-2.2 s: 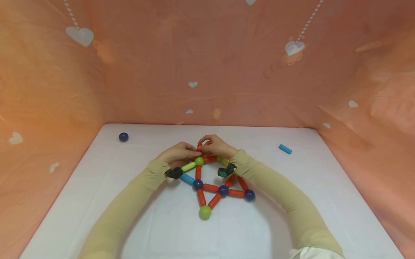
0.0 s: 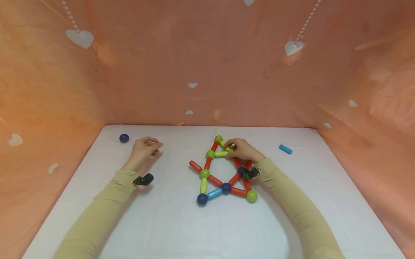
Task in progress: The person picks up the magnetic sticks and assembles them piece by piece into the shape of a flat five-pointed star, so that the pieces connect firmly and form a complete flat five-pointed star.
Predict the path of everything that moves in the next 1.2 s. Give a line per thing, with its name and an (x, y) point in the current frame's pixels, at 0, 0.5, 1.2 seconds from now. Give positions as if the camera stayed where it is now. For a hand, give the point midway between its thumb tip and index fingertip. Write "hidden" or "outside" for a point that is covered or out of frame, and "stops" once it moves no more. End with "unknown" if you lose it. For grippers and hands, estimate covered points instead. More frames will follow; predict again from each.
left hand: (158, 144) (128, 136) unknown

